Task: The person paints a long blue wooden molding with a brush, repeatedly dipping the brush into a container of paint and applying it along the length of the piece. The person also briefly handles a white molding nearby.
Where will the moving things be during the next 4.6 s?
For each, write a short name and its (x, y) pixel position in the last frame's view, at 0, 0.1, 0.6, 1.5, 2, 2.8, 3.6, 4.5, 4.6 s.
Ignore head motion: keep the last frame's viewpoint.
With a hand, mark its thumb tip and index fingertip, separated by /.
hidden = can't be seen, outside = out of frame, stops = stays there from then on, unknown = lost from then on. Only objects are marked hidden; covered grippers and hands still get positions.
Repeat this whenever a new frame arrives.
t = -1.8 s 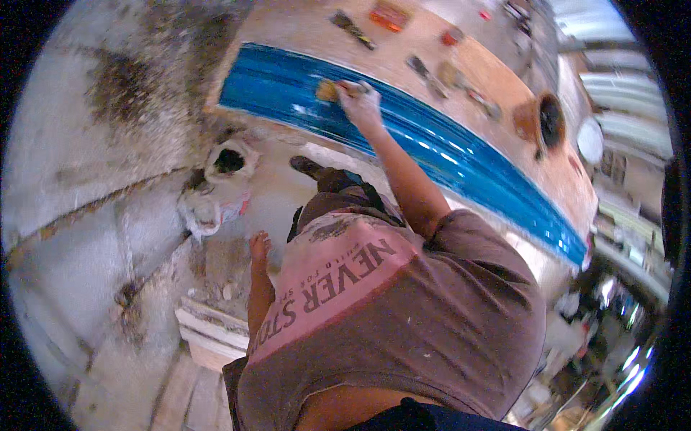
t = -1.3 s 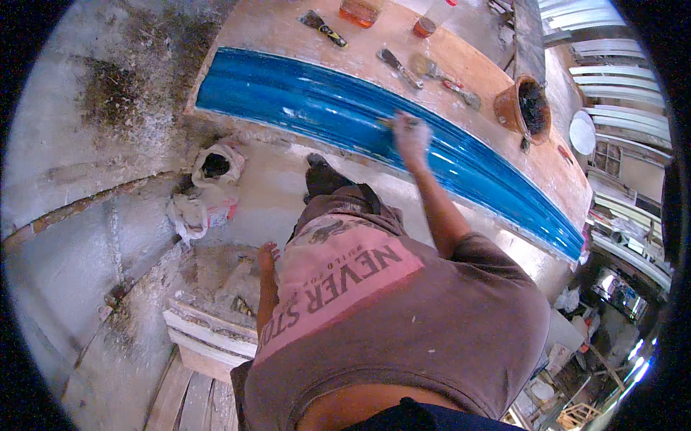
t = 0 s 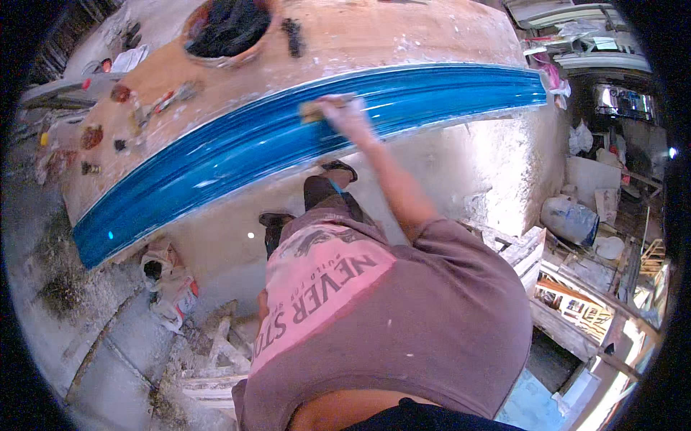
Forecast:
wooden-handled paintbrush: (324, 107) (357, 101) (358, 91) (447, 81) (524, 81) (520, 85) (507, 74) (492, 75) (479, 71)
left hand: (266, 283)/(268, 283) (271, 284)/(273, 284) (308, 180)/(305, 177) (385, 216)/(383, 214) (411, 159)/(400, 158) (414, 164)/(402, 172) (428, 162)/(417, 166) (429, 193)/(422, 194) (429, 184)/(422, 184)
right hand: (308, 110)/(307, 109) (357, 97)/(356, 95) (353, 93)/(351, 91) (446, 84)/(440, 81) (521, 82)/(520, 81) (521, 82)/(520, 82) (504, 73)/(503, 74) (491, 73)/(486, 74) (480, 71)/(475, 74)

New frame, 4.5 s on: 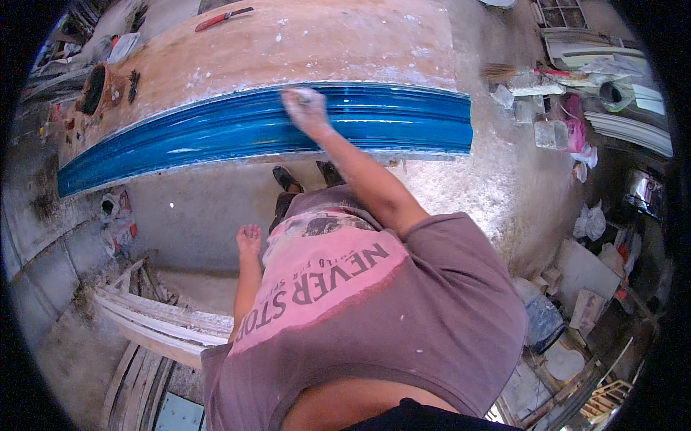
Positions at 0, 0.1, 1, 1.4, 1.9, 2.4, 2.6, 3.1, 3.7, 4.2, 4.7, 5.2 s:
wooden-handled paintbrush: (297, 96) (270, 94) (193, 113) (285, 97) (118, 143) (171, 124) (110, 148) (129, 145) (90, 157) (66, 176) (78, 162) (71, 183)
left hand: (239, 226)/(245, 224) (240, 217)/(244, 215) (191, 152)/(181, 144) (149, 157)/(149, 154) (119, 171)/(121, 170) (106, 175)/(107, 169) (97, 181)/(93, 171) (82, 181)/(82, 175) (75, 189)/(76, 186) (63, 194)/(62, 190) (63, 174)/(64, 169) (78, 149)/(79, 142)
right hand: (286, 95)/(286, 96) (263, 96)/(266, 99) (186, 118)/(191, 115) (283, 92)/(290, 93) (114, 144)/(117, 142) (168, 118)/(173, 119) (107, 147)/(110, 148) (125, 142)/(131, 141) (87, 156)/(92, 152) (64, 175)/(66, 173) (75, 158)/(80, 159) (69, 184)/(71, 181)

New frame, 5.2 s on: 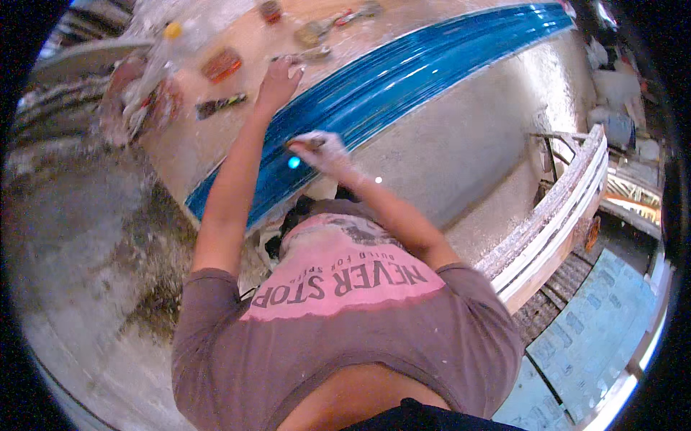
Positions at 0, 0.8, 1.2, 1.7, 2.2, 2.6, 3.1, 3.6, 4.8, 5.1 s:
wooden-handled paintbrush: (304, 143) (344, 89) (192, 204) (241, 174) (367, 60) (389, 67) (440, 124) (531, 259) (581, 234) (595, 235)
putty knife with white-crusted handle: (301, 56) (215, 142) (170, 240) (189, 241) (259, 174) (282, 142) (311, 123) (423, 97) (537, 162) (517, 159)
left hand: (301, 72)/(297, 59) (204, 174)/(200, 171) (192, 253)/(181, 234) (195, 250)/(196, 240) (257, 180)/(265, 184) (285, 145)/(292, 147) (314, 130)/(319, 129) (425, 100)/(424, 103) (538, 167)/(533, 169) (520, 163)/(517, 162)
right hand: (297, 147)/(297, 142) (330, 86)/(330, 83) (190, 205)/(198, 196) (230, 178)/(239, 171) (376, 55)/(375, 51) (389, 62)/(392, 63) (439, 128)/(439, 124) (532, 259)/(534, 258) (580, 232)/(582, 232) (595, 234)/(596, 235)

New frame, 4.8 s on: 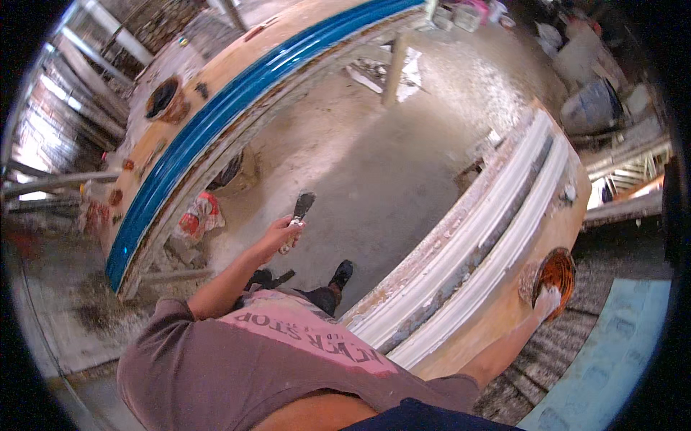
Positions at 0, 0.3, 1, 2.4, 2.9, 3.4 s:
wooden-handled paintbrush: (546, 289) (558, 287) (124, 238) (138, 222) (106, 276) (163, 182)
putty knife with white-crusted handle: (298, 219) (257, 226) (150, 286) (123, 308) (118, 304) (119, 302)
left hand: (301, 225)/(298, 231) (263, 229)/(265, 230) (151, 285)/(154, 284) (123, 307)/(125, 306) (118, 303)/(120, 301) (119, 302)/(121, 301)
right hand: (544, 286)/(549, 284) (556, 285)/(561, 285) (122, 225)/(126, 224) (135, 221)/(139, 218) (105, 276)/(107, 274) (158, 182)/(164, 176)

